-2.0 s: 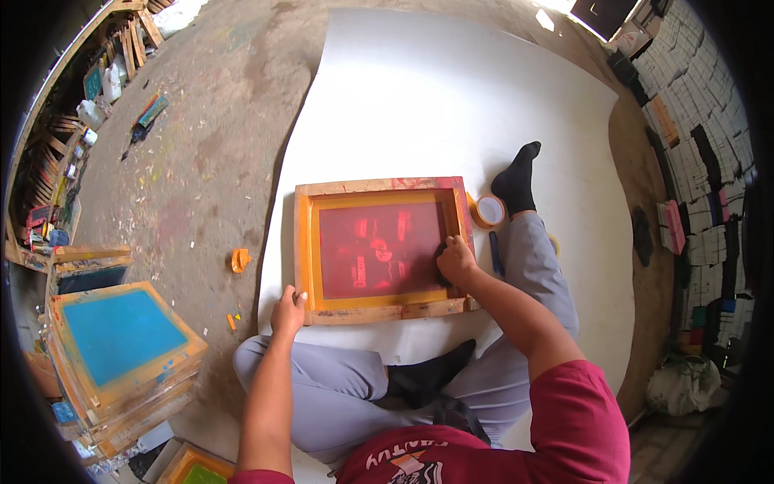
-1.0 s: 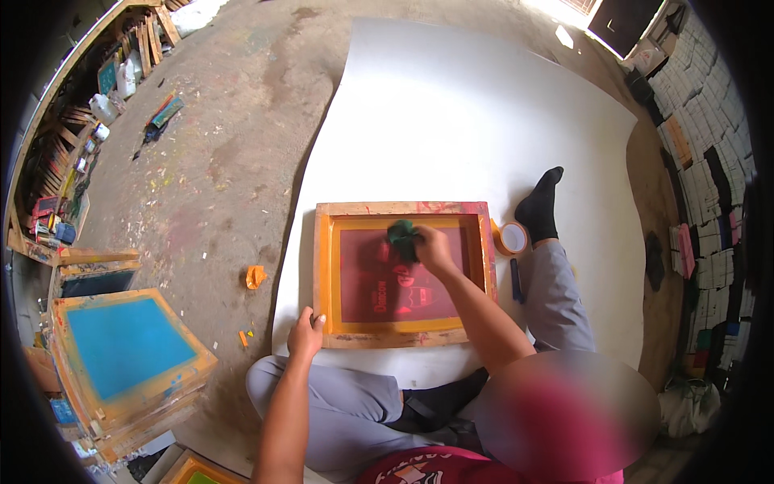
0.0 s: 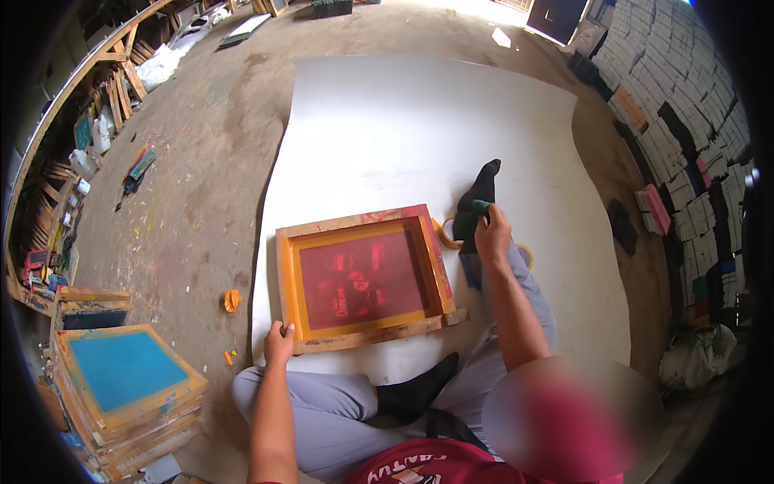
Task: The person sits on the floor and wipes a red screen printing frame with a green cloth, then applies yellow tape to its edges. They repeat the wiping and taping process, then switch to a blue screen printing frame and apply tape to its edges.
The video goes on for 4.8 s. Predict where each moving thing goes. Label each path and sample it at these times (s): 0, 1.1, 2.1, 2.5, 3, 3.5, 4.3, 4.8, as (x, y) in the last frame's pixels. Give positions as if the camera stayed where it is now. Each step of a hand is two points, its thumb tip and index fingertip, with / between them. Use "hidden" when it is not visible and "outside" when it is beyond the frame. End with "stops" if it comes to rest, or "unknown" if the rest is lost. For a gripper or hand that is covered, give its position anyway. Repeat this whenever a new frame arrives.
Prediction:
red screen printing frame: (362, 280) (362, 264) (348, 303) (347, 280) (346, 288) (314, 292) outside outside
green cloth: (469, 224) (488, 300) (488, 300) (488, 300) (488, 300) (488, 300) hidden hidden
left hand: (292, 324)/(282, 326) (306, 322)/(289, 322) (261, 257)/(255, 245) (262, 247)/(255, 244) (253, 224)/(251, 233) (209, 258)/(208, 246) outside outside
right hand: (483, 216)/(486, 212) (441, 255)/(450, 250) (397, 207)/(382, 186) (423, 251)/(436, 230) (423, 240)/(435, 222) (417, 241)/(428, 213) (159, 393)/(137, 361) (174, 471)/(149, 455)

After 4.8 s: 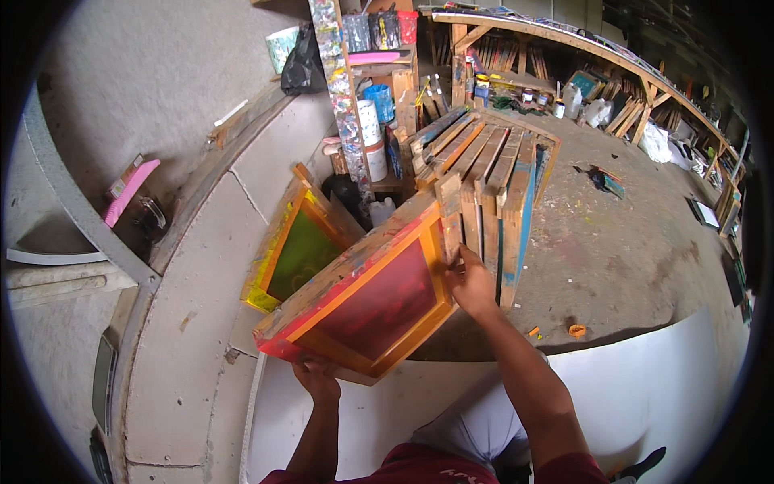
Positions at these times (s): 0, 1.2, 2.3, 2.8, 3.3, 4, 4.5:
red screen printing frame: (369, 294) (333, 265) (336, 267) (333, 272) (340, 272) stops
blue screen printing frame: (521, 218) (521, 218) (521, 218) (521, 218) (520, 214) (557, 231) (606, 297)
left hand: (304, 360)/(307, 351) (313, 321)/(305, 321) (311, 317)/(308, 315) (333, 333)/(295, 332) (445, 288)/(434, 269) (522, 279)/(520, 279) (573, 328)/(584, 333)
right hand: (449, 274)/(460, 245) (352, 371)/(346, 341) (362, 367)/(353, 334) (360, 372)/(350, 339) (481, 257)/(501, 231) (569, 241)/(593, 230) (625, 331)/(646, 335)

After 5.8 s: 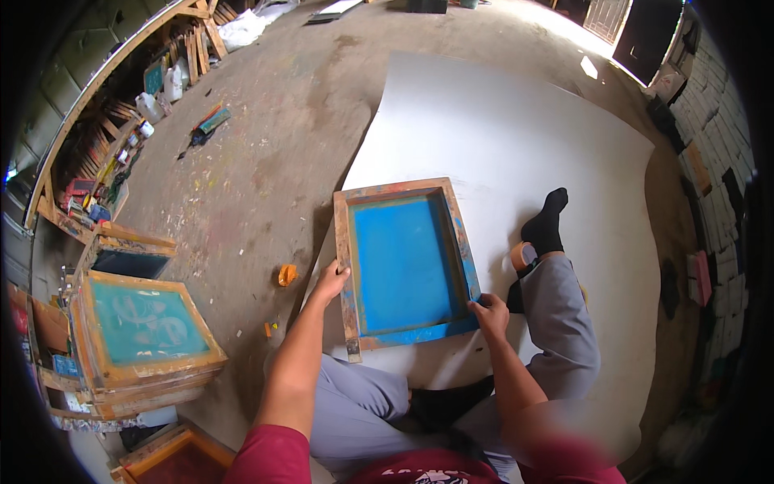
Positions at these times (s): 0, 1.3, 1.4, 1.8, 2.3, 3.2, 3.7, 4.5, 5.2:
yellow-orange tape roll: (522, 255) (519, 242) (518, 242) (509, 241) (475, 256) (433, 323) (421, 292) (466, 315) (464, 331)
left hand: (348, 269)/(339, 261) (353, 280)/(345, 270) (354, 281)/(346, 271) (357, 283)/(348, 272) (429, 254)/(418, 233) (424, 288)/(412, 282) (426, 267)/(413, 268) (370, 298)/(366, 300) (350, 311)/(347, 317)
right hand: (472, 301)/(482, 299) (518, 241)/(522, 241) (517, 241)/(520, 241) (507, 239)/(512, 240) (477, 233)/(476, 235) (426, 279)/(427, 271) (414, 305)/(428, 278) (468, 319)/(461, 300) (471, 333)/(469, 322)

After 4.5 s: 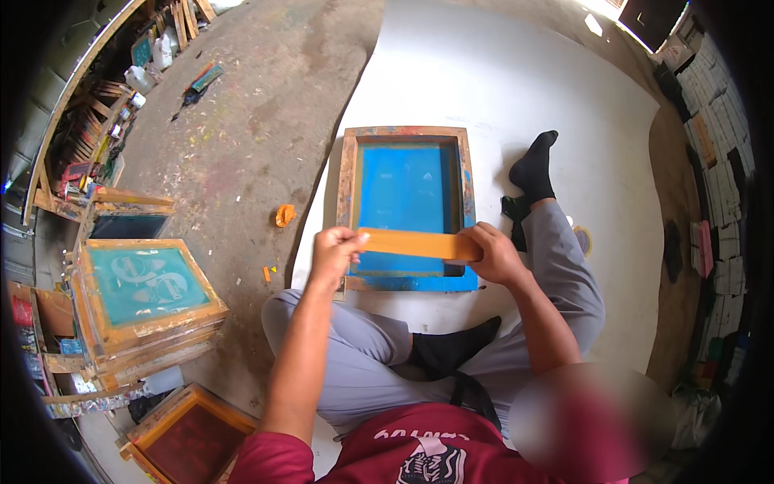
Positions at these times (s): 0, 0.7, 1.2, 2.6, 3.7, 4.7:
green cloth: (515, 218) (515, 218) (515, 218) (515, 218) (515, 218) (455, 175)
blue screen printing frame: (408, 208) (408, 208) (408, 208) (408, 208) (408, 208) (415, 177)
yellow-orange tape roll: (468, 247) (467, 272) (485, 242) (483, 257) (495, 257) (478, 258)
left hand: (368, 236)/(364, 238) (349, 254)/(346, 260) (347, 231)/(345, 236) (350, 252)/(345, 253) stops
right hand: (471, 256)/(463, 236) (473, 276)/(471, 265) (478, 262)/(485, 234) (479, 273)/(479, 254) (459, 281)/(467, 247) (453, 183)/(457, 168)

